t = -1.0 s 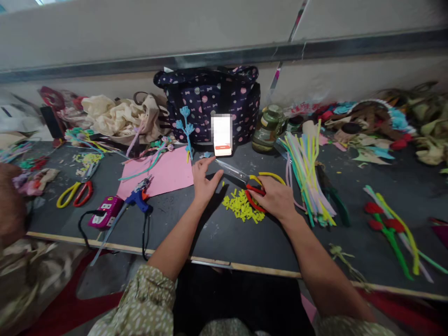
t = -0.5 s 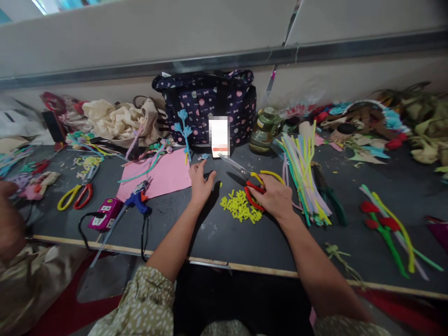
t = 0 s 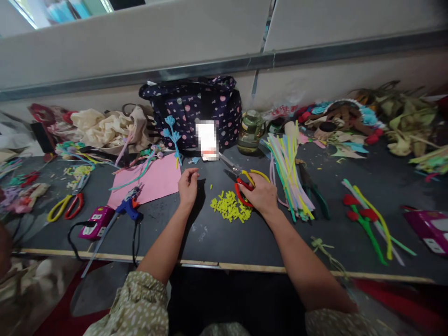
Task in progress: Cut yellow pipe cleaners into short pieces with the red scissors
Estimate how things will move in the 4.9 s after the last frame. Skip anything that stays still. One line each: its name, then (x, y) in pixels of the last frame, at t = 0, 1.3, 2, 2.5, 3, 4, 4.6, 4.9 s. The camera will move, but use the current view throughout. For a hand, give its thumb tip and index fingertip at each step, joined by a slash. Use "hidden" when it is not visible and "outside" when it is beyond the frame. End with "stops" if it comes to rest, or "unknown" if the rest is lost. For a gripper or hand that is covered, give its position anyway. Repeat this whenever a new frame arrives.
red and yellow handled scissors: (239, 175) (245, 170) (246, 173) (244, 174) (245, 174) (246, 171) stops
left hand: (195, 174)/(198, 170) (203, 175)/(201, 179) (213, 186)/(209, 188) (212, 186)/(209, 189) (213, 184)/(212, 185) (222, 189)/(224, 193) (220, 190)/(221, 190) (224, 198)/(224, 197)
right hand: (240, 183)/(246, 175) (244, 177)/(249, 175) (244, 179)/(248, 175) (243, 179)/(248, 175) (243, 180)/(248, 176) (244, 179)/(249, 176) (246, 177)/(247, 175) (247, 176)/(247, 175)

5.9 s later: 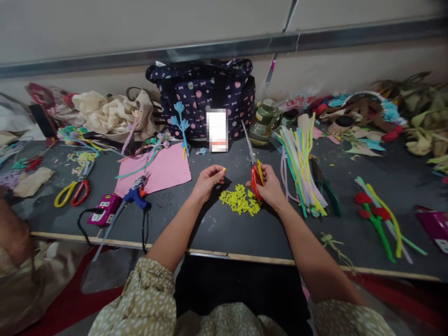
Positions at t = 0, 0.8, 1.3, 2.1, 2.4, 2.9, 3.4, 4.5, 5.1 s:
red and yellow handled scissors: (254, 164) (240, 183) (240, 184) (239, 184) (239, 184) (238, 184) (241, 181) (238, 184) (238, 183)
short yellow pipe cleaner piece: (223, 170) (214, 165) (213, 164) (214, 165) (213, 165) (213, 166) (215, 168) (212, 164) (212, 165)
left hand: (225, 172)/(225, 172) (217, 168)/(214, 169) stops
right hand: (246, 183)/(254, 170) (241, 192)/(246, 185) (240, 193)/(247, 189) (240, 193)/(248, 192) (240, 193)/(248, 192) (240, 192)/(247, 192) (241, 191)/(248, 185) (241, 193)/(245, 189) (241, 193)/(247, 191)

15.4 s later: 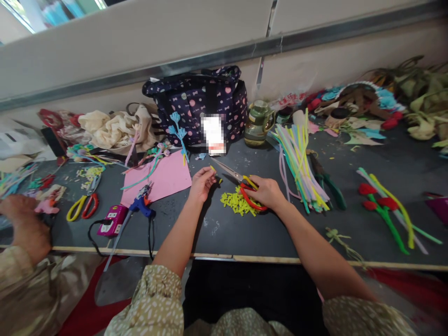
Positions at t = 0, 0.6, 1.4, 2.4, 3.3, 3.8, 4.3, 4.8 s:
red and yellow handled scissors: (240, 180) (244, 178) (243, 181) (237, 183) (247, 173) (247, 170) (243, 173) (245, 174)
short yellow pipe cleaner piece: (212, 169) (219, 181) hidden hidden (218, 183) (218, 183) (218, 183) hidden
left hand: (215, 171)/(211, 170) (216, 182)/(217, 180) (218, 174)/(223, 176) (214, 167)/(215, 172) (196, 165)/(202, 168) (199, 166)/(205, 169) (216, 174)/(217, 170) (222, 183)/(223, 183)
right hand: (243, 189)/(249, 188) (245, 187)/(253, 186) (243, 189)/(250, 187) (241, 191)/(246, 178) (247, 183)/(253, 169) stops

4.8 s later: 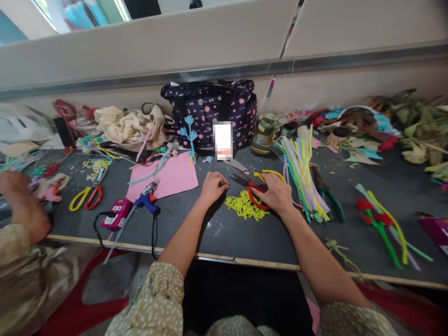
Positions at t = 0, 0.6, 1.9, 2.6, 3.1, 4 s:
left hand: (228, 187)/(228, 186) (226, 177)/(225, 181) (227, 185)/(227, 185) (236, 197)/(236, 196) (234, 193)/(234, 194) (220, 171)/(218, 172)

